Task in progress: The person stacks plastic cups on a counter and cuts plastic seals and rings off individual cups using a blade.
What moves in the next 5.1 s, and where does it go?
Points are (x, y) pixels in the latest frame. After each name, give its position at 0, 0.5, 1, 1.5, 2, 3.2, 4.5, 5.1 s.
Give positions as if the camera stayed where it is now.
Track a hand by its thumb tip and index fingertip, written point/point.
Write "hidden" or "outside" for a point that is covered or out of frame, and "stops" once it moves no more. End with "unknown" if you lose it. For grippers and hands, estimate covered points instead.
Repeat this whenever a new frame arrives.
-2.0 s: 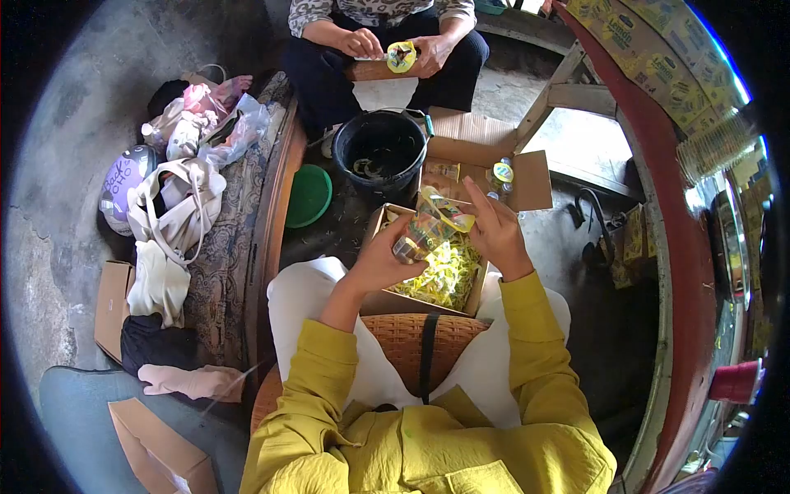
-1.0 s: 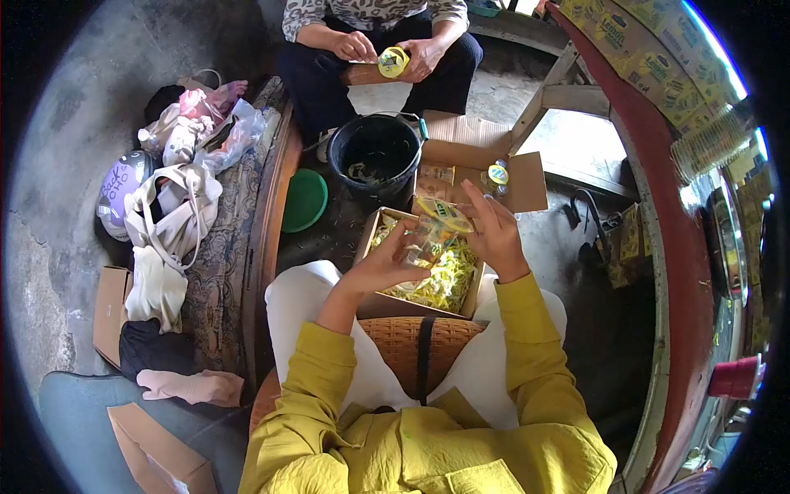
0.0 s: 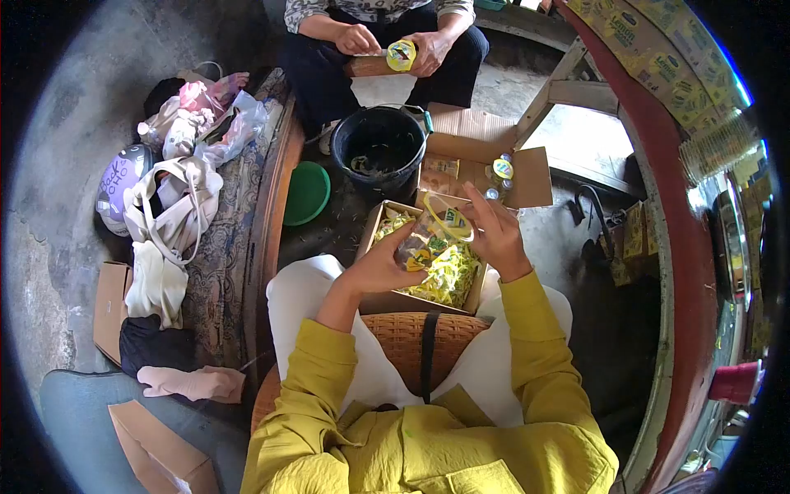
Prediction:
clear plastic cup with yellow rim: (432, 236) (434, 247) (440, 255) (440, 252) (401, 209) (380, 201) (393, 196) (411, 203)
small metal blade: hidden hidden hidden hidden hidden (457, 203) (438, 206) (451, 201)
yellow printed cup seal: (448, 217) (451, 222) (456, 230) (494, 202) hidden hidden hidden hidden
left hand: (425, 273)/(420, 225) (426, 287)/(440, 262) (410, 289)/(458, 283) (406, 291)/(455, 276) (394, 256)/(392, 199) (401, 233)/(364, 187) (412, 231)/(379, 182) (430, 231)/(402, 196)
right hand: (474, 217)/(467, 184) (462, 224)/(460, 196) (464, 229)/(465, 217) (497, 205)/(501, 198) (464, 250)/(464, 248) (468, 222)/(465, 196) (434, 222)/(442, 213) (447, 216)/(453, 206)

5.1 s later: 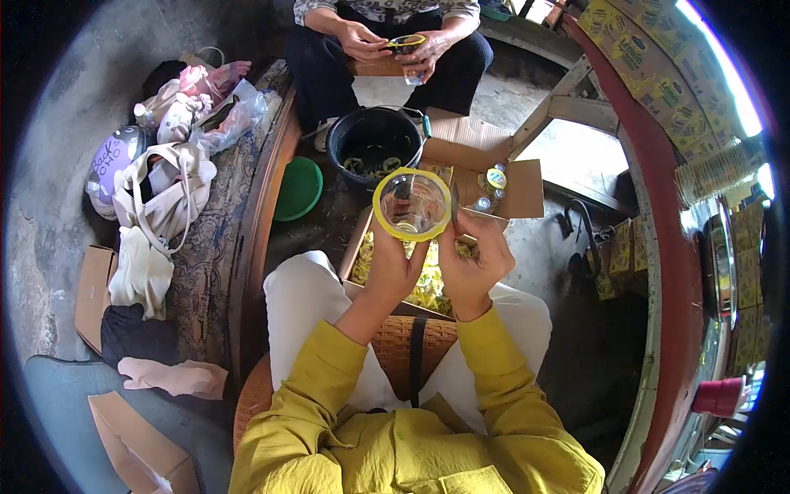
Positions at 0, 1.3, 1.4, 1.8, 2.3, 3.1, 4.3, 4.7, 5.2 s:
clear plastic cup with yellow rim: (412, 206) (424, 222) (421, 222) (422, 219) (422, 215) (425, 221) (420, 223) (422, 224) (425, 230)
small metal blade: (454, 207) (463, 199) (461, 201) (462, 203) (469, 199) (464, 200) stops
left hand: (429, 236)/(404, 199) (438, 256)/(425, 204) (435, 253)/(421, 202) (432, 253)/(423, 202) (436, 247)/(422, 200) (437, 254)/(425, 202) (433, 256)/(419, 202) (434, 258)/(419, 203) (429, 270)/(422, 206)
right hand: (449, 223)/(457, 212) (463, 217)/(469, 207) (461, 218)/(467, 208) (462, 221)/(468, 205) (464, 219)/(474, 209) (458, 223)/(469, 208) (457, 224)/(480, 195) stops

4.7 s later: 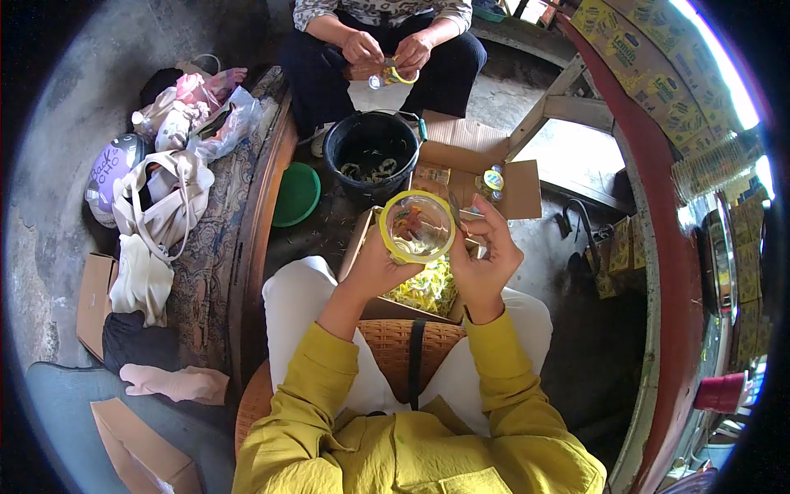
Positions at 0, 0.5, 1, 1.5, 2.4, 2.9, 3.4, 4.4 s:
thin yellow rim strip: hidden hidden (469, 176) (476, 192) (461, 244) (463, 239) (458, 240) (447, 234)

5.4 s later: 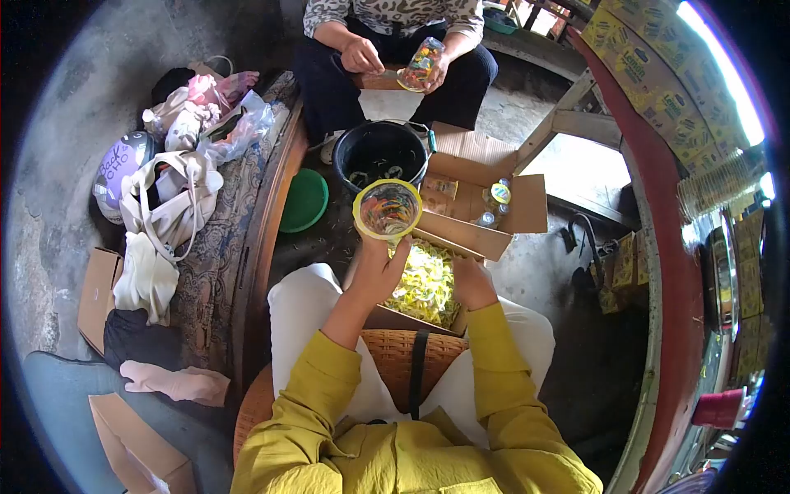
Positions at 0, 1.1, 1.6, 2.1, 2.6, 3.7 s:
clear plastic cup with yellow rim: (388, 211) (404, 220) (415, 226) (417, 231) (423, 235) (416, 237)
small metal blade: hidden (444, 222) (453, 226) (464, 224) (461, 224) (456, 228)
left hand: (406, 240)/(383, 204) (422, 249)/(418, 222) (427, 255)/(425, 227) (429, 261)/(430, 234) (429, 261)/(432, 235) (429, 265)/(409, 217)
right hand: (457, 277)/(455, 271) (440, 237)/(447, 226) (448, 239)/(456, 229) (460, 240)/(468, 230) (458, 241)/(465, 230) (457, 242)/(464, 235)

